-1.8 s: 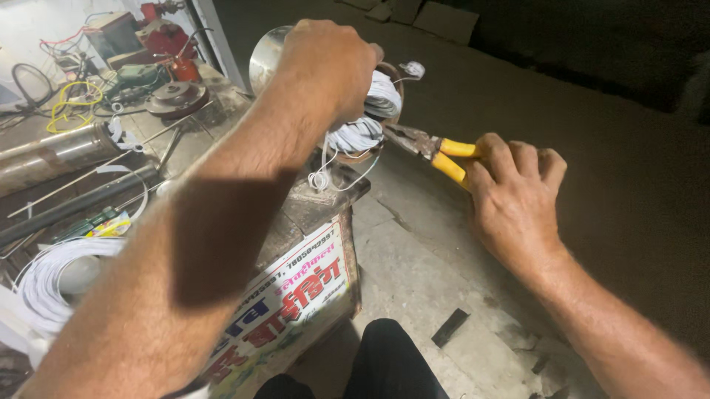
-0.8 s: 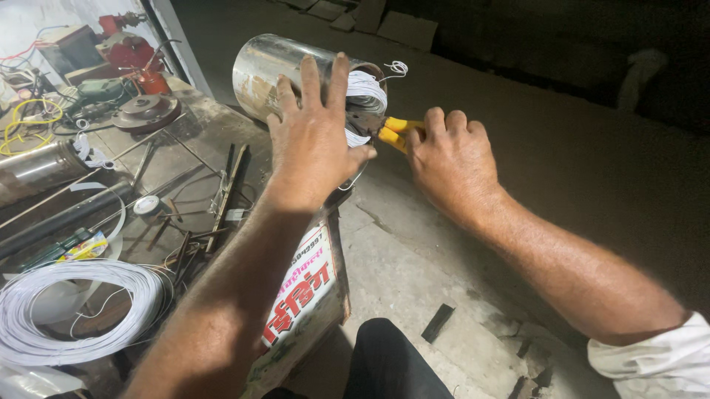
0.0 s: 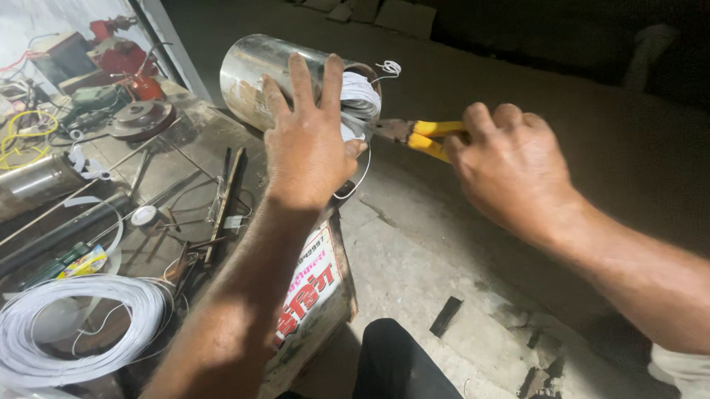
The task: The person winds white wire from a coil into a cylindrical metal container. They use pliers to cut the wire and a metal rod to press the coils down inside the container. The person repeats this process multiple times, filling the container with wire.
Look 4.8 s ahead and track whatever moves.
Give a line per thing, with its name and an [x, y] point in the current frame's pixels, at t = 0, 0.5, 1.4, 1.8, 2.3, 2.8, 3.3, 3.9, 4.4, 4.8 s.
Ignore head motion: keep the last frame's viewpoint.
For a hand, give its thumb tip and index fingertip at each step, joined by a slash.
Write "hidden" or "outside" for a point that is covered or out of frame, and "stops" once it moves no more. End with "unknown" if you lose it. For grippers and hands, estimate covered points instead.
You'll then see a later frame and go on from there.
yellow-handled pliers: [416, 135] [539, 194] [312, 236] [383, 256] [409, 162] [372, 128] [368, 122] [384, 129] [383, 125] [620, 121]
white insulation sheet: [371, 126] [416, 150] [240, 259] [247, 217] hidden hidden hidden hidden hidden hidden
left hand: [361, 151]/[333, 58] [360, 153]/[327, 61] [262, 291]/[250, 268] [244, 237]/[248, 224] [299, 161]/[265, 92] [331, 163]/[305, 61] [337, 158]/[325, 50] [358, 153]/[301, 54] [342, 141]/[319, 53] [353, 144]/[308, 46]
right hand: [468, 149]/[467, 137] [576, 227]/[585, 206] [315, 253]/[326, 253] [385, 281]/[385, 280] [440, 202]/[435, 171] [408, 153]/[401, 128] [415, 139]/[420, 126] [439, 148]/[438, 128] [435, 140]/[444, 123] [544, 188]/[540, 167]

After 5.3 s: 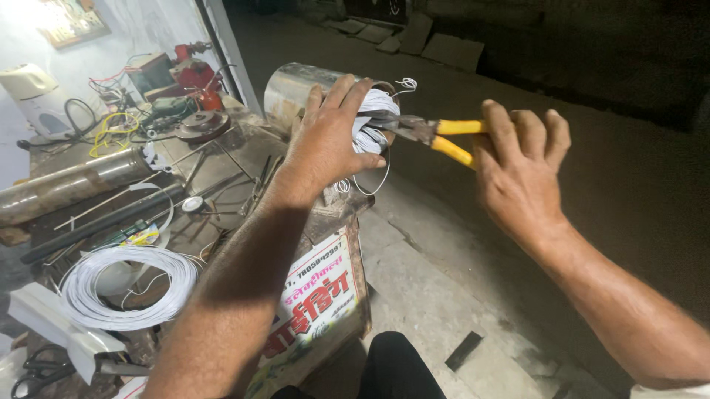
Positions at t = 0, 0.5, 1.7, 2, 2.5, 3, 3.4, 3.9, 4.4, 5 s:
yellow-handled pliers: [438, 134] [417, 133] [436, 140] [552, 170] [409, 289] [323, 277] [310, 233] [302, 226] stops
white insulation sheet: hidden hidden [376, 140] [424, 155] [354, 230] [304, 226] [299, 230] [311, 219] [303, 229] [292, 242]
left hand: [377, 168]/[367, 79] [378, 166]/[380, 87] [391, 175]/[384, 77] [375, 193]/[389, 80] [310, 143]/[288, 92] [291, 279]/[287, 239] [297, 271]/[280, 245] [301, 248]/[292, 228] [312, 162]/[305, 136] [281, 157]/[258, 117]
right hand: [479, 151]/[479, 141] [456, 145]/[461, 126] [482, 163]/[495, 145] [590, 214]/[603, 199] [414, 311]/[420, 321] [335, 299]/[341, 304] [334, 254]/[333, 236] [370, 245]/[377, 235] [401, 134]/[404, 106] [356, 155]/[373, 127]

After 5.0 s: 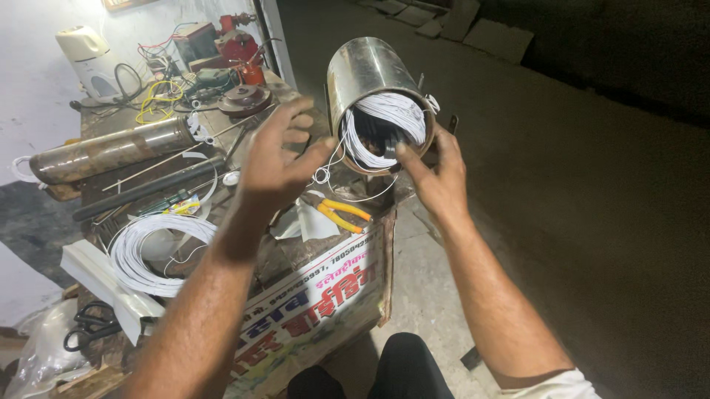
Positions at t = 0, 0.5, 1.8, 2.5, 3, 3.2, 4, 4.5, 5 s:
wide metal cylinder with white wire windings: [375, 102] [384, 104] [405, 92] [382, 100] stops
thin brown wedge stick: hidden hidden hidden hidden [267, 205] [382, 236] [425, 149] [411, 130] [411, 131]
left hand: [328, 146]/[308, 102] [366, 132]/[351, 72] [390, 129]/[375, 81] [241, 240]/[240, 240] [264, 214]/[267, 212] [304, 208]/[312, 210] [369, 157]/[354, 115] [373, 144]/[357, 100] [390, 131]/[370, 77]
right hand: [400, 149]/[421, 121] [408, 153]/[421, 116] [434, 133]/[435, 115] [435, 307]/[433, 304] [410, 305]/[410, 303] [394, 262]/[396, 249] [452, 169]/[440, 157] [436, 154]/[426, 148] [437, 162]/[429, 153]

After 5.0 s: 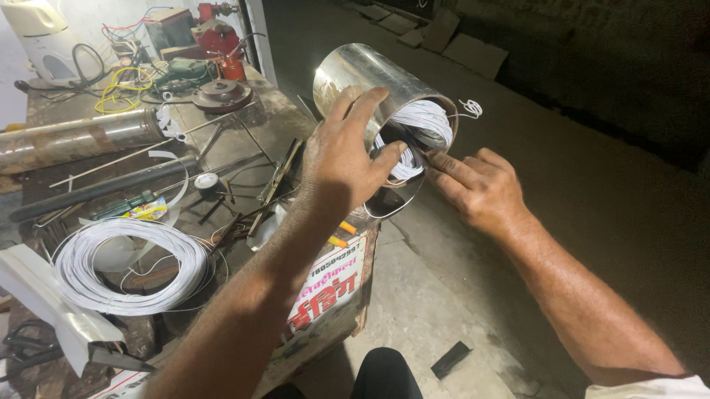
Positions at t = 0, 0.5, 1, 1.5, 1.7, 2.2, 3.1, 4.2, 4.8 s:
left hand: [398, 148]/[380, 89] [385, 141]/[386, 93] [382, 134]/[382, 88] [386, 139]/[387, 90] [387, 139]/[391, 91] [386, 143]/[395, 98] [284, 182]/[273, 164] [231, 230]/[231, 234] [248, 227]/[245, 226]
right hand: [441, 181]/[433, 172] [438, 172]/[435, 168] [447, 155]/[486, 125] [427, 155]/[440, 123] [423, 155]/[444, 128] [422, 139]/[446, 114] [452, 192]/[483, 178] [433, 342]/[436, 343] [418, 346]/[422, 346]

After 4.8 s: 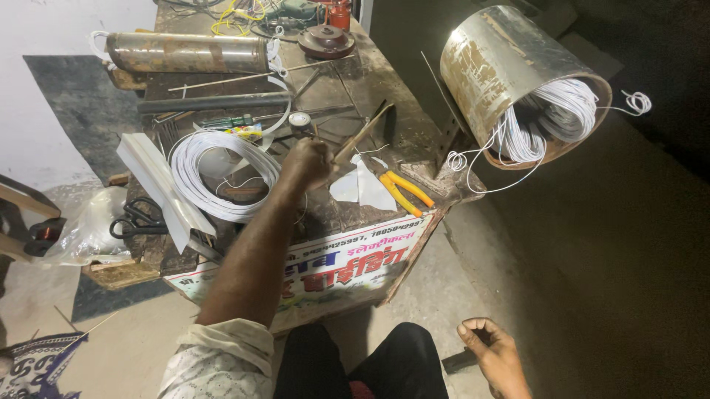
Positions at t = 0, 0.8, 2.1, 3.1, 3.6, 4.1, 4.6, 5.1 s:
wide metal cylinder with white wire windings: [524, 85] [524, 85] [540, 84] [535, 85] [529, 82] stops
thin brown wedge stick: [315, 133] [330, 204] [523, 235] [565, 214] [572, 190] [532, 154] [520, 139] hidden
left hand: [334, 168]/[331, 165] [343, 182]/[343, 184] [581, 110]/[620, 88] [533, 96]/[542, 65] [507, 123]/[519, 74] [471, 154]/[482, 80] [459, 161]/[484, 84] [480, 156]/[476, 83]
right hand: [460, 329]/[462, 331] [442, 324]/[444, 329] [528, 268]/[521, 260] [573, 245]/[576, 232] [580, 223]/[592, 210] [529, 179]/[546, 174] [513, 161]/[521, 154] [516, 171]/[535, 156]

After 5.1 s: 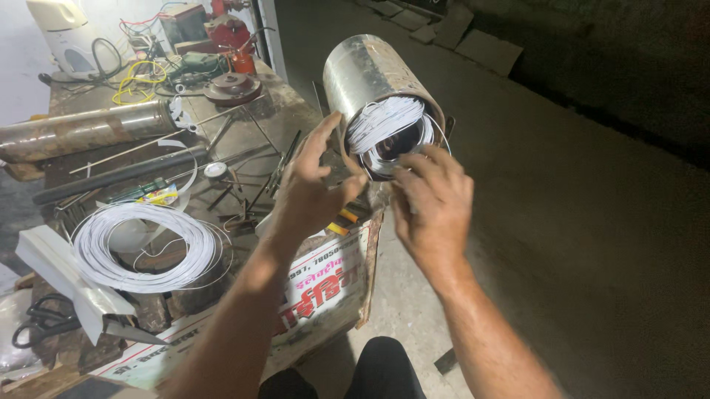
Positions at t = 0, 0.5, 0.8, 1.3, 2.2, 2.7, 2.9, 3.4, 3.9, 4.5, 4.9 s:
left hand: [359, 179]/[334, 115] [372, 170]/[338, 111] [377, 169]/[341, 109] [362, 158]/[337, 104] [368, 149]/[336, 100] [361, 139]/[333, 113] [355, 137]/[327, 118] [338, 165]/[313, 139] [379, 177]/[375, 150] [375, 171]/[371, 158] [391, 181]/[381, 155]
right hand: [390, 185]/[396, 170] [417, 142]/[437, 81] [424, 143]/[425, 81] [418, 142]/[420, 82] [420, 138]/[421, 83] [419, 140]/[422, 86] [416, 141]/[417, 87] [409, 145]/[433, 108] [404, 171]/[401, 143] [404, 159]/[402, 146] [402, 145]/[414, 122]

